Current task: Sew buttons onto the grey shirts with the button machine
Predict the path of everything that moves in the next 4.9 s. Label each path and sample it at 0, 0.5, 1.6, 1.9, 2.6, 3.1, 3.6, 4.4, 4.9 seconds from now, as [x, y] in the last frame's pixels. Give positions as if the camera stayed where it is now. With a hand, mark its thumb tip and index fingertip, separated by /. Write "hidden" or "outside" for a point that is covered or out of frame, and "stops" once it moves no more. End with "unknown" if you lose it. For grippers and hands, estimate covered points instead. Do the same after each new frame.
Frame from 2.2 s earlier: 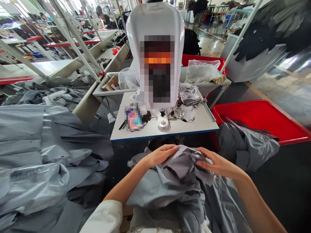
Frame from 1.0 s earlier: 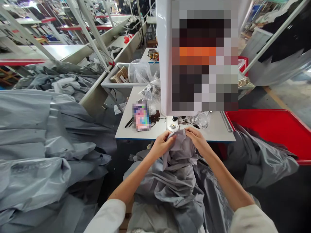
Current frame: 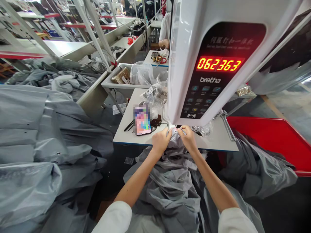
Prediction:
grey shirt: [168, 175] [170, 179] [175, 168] [173, 167] [171, 180] [169, 184] [169, 184] [167, 184] [165, 183]
left hand: [171, 130]/[169, 133] [173, 132]/[176, 130] [176, 134]/[176, 130] [176, 134]/[176, 130] [176, 134]/[176, 130] [176, 134]/[176, 130] [176, 134]/[175, 130] stops
right hand: [178, 128]/[179, 129] [182, 132]/[180, 131] [207, 130]/[205, 134] [206, 129]/[202, 131] [209, 133]/[207, 130] [177, 131]/[175, 130] [175, 130]/[174, 131] [178, 134]/[172, 131] [181, 141]/[173, 133]

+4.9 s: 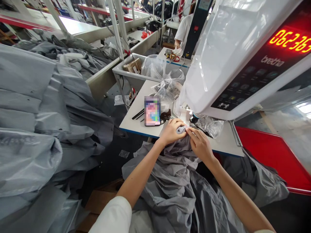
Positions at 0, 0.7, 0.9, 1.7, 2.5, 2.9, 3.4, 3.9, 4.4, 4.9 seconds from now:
grey shirt: [171, 178] [169, 175] [167, 175] [165, 177] [170, 178] [174, 176] [175, 175] [175, 174] [175, 173] [177, 175]
left hand: [185, 133]/[187, 126] [173, 135]/[182, 126] [168, 130]/[178, 125] [168, 132]/[182, 127] [181, 131]/[185, 123] [186, 130]/[188, 126] stops
right hand: [192, 138]/[185, 128] [184, 140]/[176, 136] [184, 141]/[177, 138] [173, 134]/[174, 138] [189, 133]/[185, 127] [192, 133]/[187, 128] [189, 128]/[188, 127] [192, 129]/[192, 134] [192, 129]/[192, 129] [230, 131]/[229, 129]

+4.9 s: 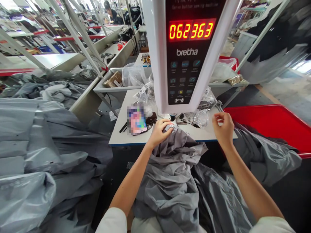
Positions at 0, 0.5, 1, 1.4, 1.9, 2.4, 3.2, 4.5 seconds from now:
grey shirt: [173, 175] [173, 175] [172, 175] [170, 174] [167, 176] [167, 176] [165, 180] [170, 178]
right hand: [213, 117]/[212, 116] [190, 115]/[188, 117] [189, 116]/[189, 118] [184, 120]/[184, 121] [171, 124]/[173, 126] [171, 124]/[173, 125] [173, 125]/[176, 123] [177, 126]/[180, 130]

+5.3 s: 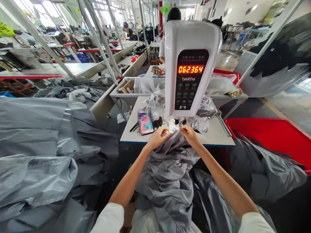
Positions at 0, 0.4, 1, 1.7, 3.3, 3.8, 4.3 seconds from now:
grey shirt: [168, 173] [165, 177] [166, 196] outside [156, 175] [152, 176] [154, 178]
left hand: [171, 134]/[169, 133] [173, 143]/[171, 148] [183, 165]/[181, 173] outside [176, 173]/[171, 183] stops
right hand: [180, 128]/[182, 133] [178, 136]/[180, 141] [186, 176]/[188, 174] outside unknown

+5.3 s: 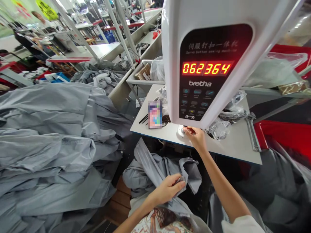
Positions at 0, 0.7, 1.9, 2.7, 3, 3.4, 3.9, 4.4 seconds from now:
grey shirt: [158, 175] [156, 170] [164, 157] [162, 160] [161, 160] [159, 158] stops
left hand: [185, 182]/[176, 187] [182, 177]/[172, 180] [178, 127]/[177, 131] [180, 129]/[180, 126] [179, 129]/[184, 128] [183, 132]/[184, 129] stops
right hand: [184, 129]/[184, 131] [181, 168]/[176, 170] [188, 128]/[189, 131] [189, 129]/[190, 130] [194, 133]/[194, 129] [217, 143]/[216, 139] [220, 133]/[215, 132] [221, 132]/[220, 132]

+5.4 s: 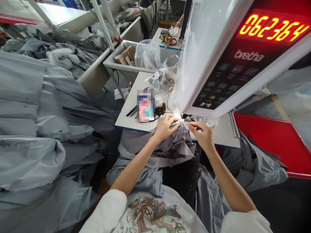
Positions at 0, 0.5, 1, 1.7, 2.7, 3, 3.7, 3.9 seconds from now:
right hand: [190, 125]/[187, 125] [181, 121]/[180, 122] [182, 123]/[180, 122] [187, 120]/[187, 120] [200, 116]/[199, 118] [201, 116]/[202, 119] [186, 122]/[185, 123] [182, 121]/[182, 123]

